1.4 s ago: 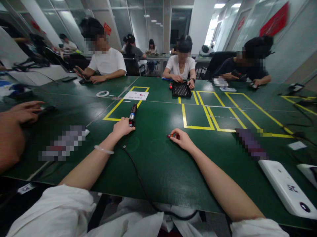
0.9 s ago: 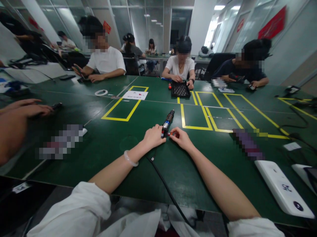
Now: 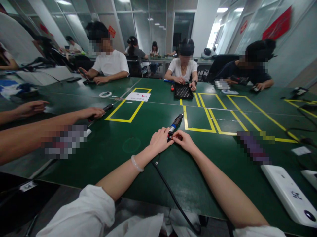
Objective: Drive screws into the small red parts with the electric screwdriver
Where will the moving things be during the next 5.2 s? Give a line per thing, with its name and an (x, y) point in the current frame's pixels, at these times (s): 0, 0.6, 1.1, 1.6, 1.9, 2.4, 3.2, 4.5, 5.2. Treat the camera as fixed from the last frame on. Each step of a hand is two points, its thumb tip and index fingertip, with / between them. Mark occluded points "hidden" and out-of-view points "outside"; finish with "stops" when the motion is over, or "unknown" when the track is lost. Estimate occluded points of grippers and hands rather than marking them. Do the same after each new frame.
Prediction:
black and blue corded electric screwdriver: (173, 128) (166, 125) (133, 117) (121, 113) (125, 114) stops
left hand: (174, 140)/(170, 129) (163, 135)/(161, 125) (132, 124)/(128, 117) (119, 120)/(113, 119) (137, 116)/(134, 116) (171, 138)/(172, 132) (172, 139)/(170, 137) (170, 141)/(169, 138) (168, 134)/(169, 133)

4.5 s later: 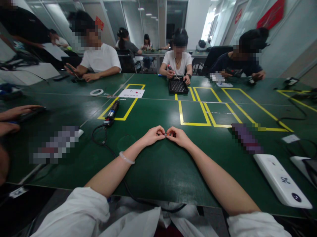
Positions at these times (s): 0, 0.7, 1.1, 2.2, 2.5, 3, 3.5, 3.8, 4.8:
black and blue corded electric screwdriver: (112, 113) (112, 113) (112, 113) (150, 118) (170, 122) stops
left hand: (166, 137)/(165, 134) (163, 130)/(164, 129) (127, 119)/(124, 110) (152, 131)/(150, 120) (165, 136)/(168, 123) stops

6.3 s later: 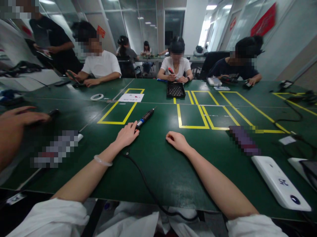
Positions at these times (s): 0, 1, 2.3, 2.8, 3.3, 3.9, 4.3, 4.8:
black and blue corded electric screwdriver: (141, 122) (106, 115) stops
left hand: (139, 130)/(137, 122) (108, 123)/(101, 119) (126, 118)/(125, 117) (163, 134)/(166, 135) (165, 137)/(164, 142) (164, 140)/(163, 137) stops
right hand: (167, 139)/(168, 140) (168, 138)/(167, 140) (167, 138)/(167, 139) (168, 137)/(166, 132) (166, 140)/(166, 139) stops

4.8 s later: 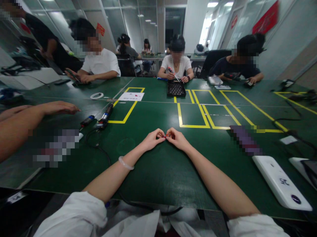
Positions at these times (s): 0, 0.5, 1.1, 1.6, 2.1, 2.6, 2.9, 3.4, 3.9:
black and blue corded electric screwdriver: (105, 116) (105, 116) (105, 116) (105, 116) (105, 116) (105, 116) (105, 116) (108, 116) (144, 120)
left hand: (165, 139)/(164, 136) (165, 139)/(164, 136) (165, 139)/(165, 136) (165, 138)/(165, 137) (165, 142)/(165, 136) (164, 141)/(165, 133) (131, 120)/(124, 114) (114, 126)/(107, 121) (148, 132)/(144, 121)

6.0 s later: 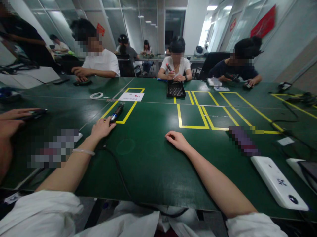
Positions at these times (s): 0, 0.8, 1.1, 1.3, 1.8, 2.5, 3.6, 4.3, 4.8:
black and blue corded electric screwdriver: (114, 117) (111, 114) (108, 116) stops
left hand: (116, 124)/(111, 118) (113, 119)/(108, 119) (154, 122)/(155, 122) (166, 133)/(167, 128) (166, 137)/(167, 129) (165, 137)/(164, 136) stops

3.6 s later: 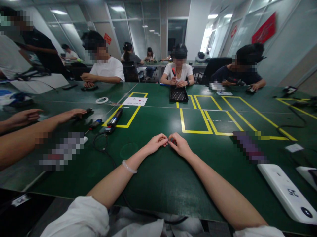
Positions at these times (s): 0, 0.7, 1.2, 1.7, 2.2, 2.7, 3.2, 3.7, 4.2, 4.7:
black and blue corded electric screwdriver: (114, 120) (114, 120) (114, 120) (114, 120) (114, 120) (114, 120) (114, 120) (114, 120) (114, 120) (132, 123)
left hand: (169, 140)/(167, 141) (169, 141)/(168, 140) (169, 142)/(167, 141) (169, 143)/(168, 141) (169, 144)/(167, 140) (166, 142)/(167, 138) (169, 142)/(170, 140) (169, 142)/(169, 140) (140, 123)/(138, 117) unknown

